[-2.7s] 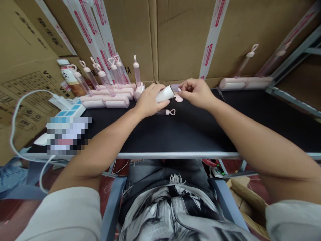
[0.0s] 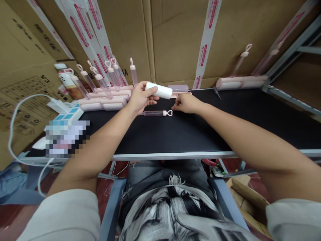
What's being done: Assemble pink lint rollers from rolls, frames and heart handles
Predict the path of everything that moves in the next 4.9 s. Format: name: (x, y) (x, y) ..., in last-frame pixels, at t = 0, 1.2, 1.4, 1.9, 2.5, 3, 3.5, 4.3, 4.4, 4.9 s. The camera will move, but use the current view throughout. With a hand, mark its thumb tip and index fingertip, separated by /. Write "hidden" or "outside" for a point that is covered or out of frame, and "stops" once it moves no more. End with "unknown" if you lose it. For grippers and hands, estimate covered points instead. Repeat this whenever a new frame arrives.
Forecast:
white lint roll: (159, 90) (162, 90) (163, 94) (162, 91) (160, 91) (158, 88) (145, 84) (163, 99) (164, 99) (168, 104)
round pink end cap: (177, 102) (175, 86) (174, 88) (169, 84) (165, 84) (162, 81) hidden hidden hidden hidden
pink roller frame: (176, 95) (176, 95) (176, 95) (176, 95) (176, 95) (178, 96) (179, 102) (169, 109) (170, 110) (172, 111)
left hand: (160, 86)/(151, 86) (160, 101)/(153, 89) (163, 105)/(160, 93) (166, 101)/(160, 93) (167, 100)/(160, 93) (166, 97)/(156, 92) (147, 74)/(152, 84) (171, 92)/(163, 87) (172, 93)/(165, 88) (175, 95)/(168, 94)
right hand: (172, 108)/(177, 109) (174, 88)/(179, 87) (173, 91)/(176, 89) (171, 96)/(173, 78) (178, 89)/(178, 79) (187, 98)/(185, 96) (185, 93)/(183, 91) (171, 86)/(166, 90) (171, 86)/(167, 90) (173, 84)/(172, 92)

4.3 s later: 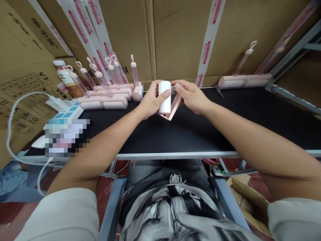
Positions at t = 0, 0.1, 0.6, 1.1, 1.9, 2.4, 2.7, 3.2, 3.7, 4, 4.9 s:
white lint roll: (165, 97) (165, 98) (169, 103) (171, 105) (155, 90) (143, 89) (141, 90) (142, 91) (146, 92) (172, 42) (172, 86)
pink roller frame: (174, 108) (175, 108) (178, 110) (177, 111) (161, 89) (152, 89) (148, 91) (150, 92) (154, 93) (172, 59) (164, 93)
clear handle with heart loop: (160, 112) (160, 112) (160, 112) (160, 112) (160, 112) (163, 100) (164, 96) (163, 97) (165, 97) (173, 81) (152, 105)
translucent roller cover: (179, 87) (179, 87) (179, 87) (179, 87) (179, 87) (179, 87) (179, 87) (179, 87) (179, 87) (179, 87) (185, 90)
left hand: (173, 90)/(165, 85) (174, 91)/(167, 86) (177, 94)/(169, 92) (179, 98)/(172, 96) (158, 82)/(153, 74) (152, 79)/(150, 77) (149, 82)/(148, 79) (155, 84)/(149, 79) (154, 77)/(149, 79) (152, 72)/(159, 77) (166, 98)/(165, 99)
right hand: (173, 84)/(168, 88) (173, 83)/(169, 88) (175, 82)/(174, 91) (174, 81)/(173, 93) (169, 94)/(169, 96) (166, 104)/(166, 102) (171, 99)/(165, 97) (167, 101)/(161, 96) (168, 99)/(164, 98) (174, 88)/(168, 81) (180, 98)/(180, 86)

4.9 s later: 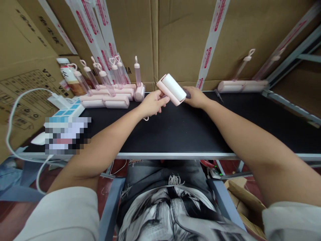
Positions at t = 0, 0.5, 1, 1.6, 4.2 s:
white lint roll: (174, 88) (173, 93) (172, 95) (173, 97) hidden
pink roller frame: (168, 94) (166, 98) (167, 100) (168, 102) (88, 103)
clear handle with heart loop: (156, 104) (154, 107) (153, 107) (153, 108) (74, 87)
translucent roller cover: (187, 92) (180, 86) (176, 91) (174, 97) (88, 108)
left hand: (168, 99)/(167, 100) (165, 102)/(164, 105) (165, 104)/(164, 107) (166, 105)/(163, 108) (177, 121)/(177, 120)
right hand: (181, 100)/(181, 88) (182, 95)/(180, 84) (177, 102)/(172, 86) (172, 94)/(169, 82) unknown

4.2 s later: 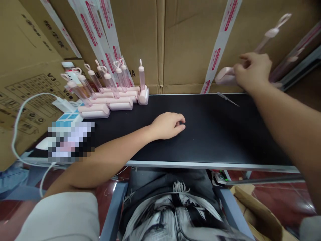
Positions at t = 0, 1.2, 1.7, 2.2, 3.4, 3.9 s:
pink roller frame: hidden (174, 101) (175, 111) (173, 109) (174, 113) (174, 114)
clear handle with heart loop: hidden (189, 102) (192, 115) (190, 116) (182, 115) (182, 116)
translucent roller cover: hidden (166, 99) (169, 107) (167, 106) (168, 110) (168, 111)
assembled pink lint roller: (276, 84) (264, 87) (233, 83) hidden (203, 98) (203, 98)
assembled pink lint roller: (143, 94) (143, 94) (143, 94) (143, 94) (145, 96) (119, 110)
left hand: (183, 126)/(183, 125) (172, 101)/(164, 98) (175, 106)/(166, 109) (172, 105)/(162, 102) (141, 83)/(137, 83) (113, 97)/(111, 95)

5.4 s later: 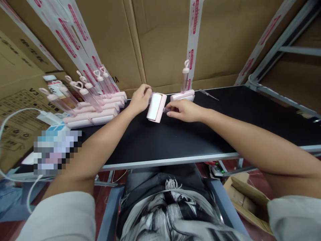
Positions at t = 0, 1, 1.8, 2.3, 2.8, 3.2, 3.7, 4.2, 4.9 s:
pink roller frame: (161, 108) (157, 130) (157, 130) (163, 126) (163, 132) stops
clear handle with heart loop: (169, 110) (171, 145) (171, 143) (180, 136) (184, 139) stops
translucent roller cover: (148, 96) (144, 104) stops
white lint roll: (154, 106) (159, 118) (155, 120) (147, 111) (149, 107) (149, 103) (151, 105) (155, 105) (163, 104)
left hand: (151, 92)/(153, 91) (169, 120)/(166, 116) (167, 116)/(164, 114) (152, 102)/(147, 101) (149, 99)/(139, 98) (147, 93)/(139, 97) (149, 94)/(141, 99) (150, 93)/(143, 102) (163, 120)/(155, 113)
right hand: (167, 115)/(166, 113) (169, 117)/(168, 111) (169, 117)/(168, 111) (169, 113)/(167, 109) (168, 116)/(164, 113) (163, 112)/(164, 102) (163, 113)/(160, 104) (163, 107)/(163, 99) (166, 101)/(167, 93)

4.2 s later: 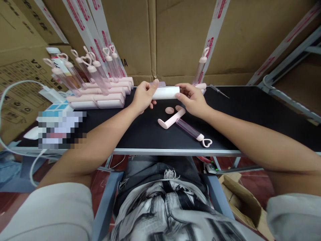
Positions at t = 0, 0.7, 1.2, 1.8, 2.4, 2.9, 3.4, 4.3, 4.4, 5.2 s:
pink roller frame: (173, 119) (173, 119) (173, 119) (173, 119) (175, 114) (176, 112) (178, 102) (177, 101) (178, 100) (168, 99)
clear handle with heart loop: (192, 131) (192, 131) (192, 131) (192, 131) (186, 134) (192, 130) (196, 112) (185, 101) (185, 100) (188, 93)
white lint roll: (166, 93) (174, 93) (153, 91) (148, 94) (149, 89) stops
left hand: (161, 79)/(152, 89) (170, 111)/(162, 103) (158, 84)/(148, 76) (150, 91)/(148, 85) (168, 95)/(166, 91) (184, 109)/(187, 115) (181, 107)/(181, 107) (178, 104)/(176, 103) (179, 103)/(176, 102) (176, 106)/(169, 106)
right hand: (173, 96)/(174, 89) (177, 89)/(179, 82) (182, 87)/(184, 79) (178, 98)/(178, 98) (180, 109)/(178, 106) (183, 94)/(181, 95) (188, 91)/(180, 83) (179, 109)/(177, 109) (180, 108)/(177, 108) (182, 99)/(184, 102)

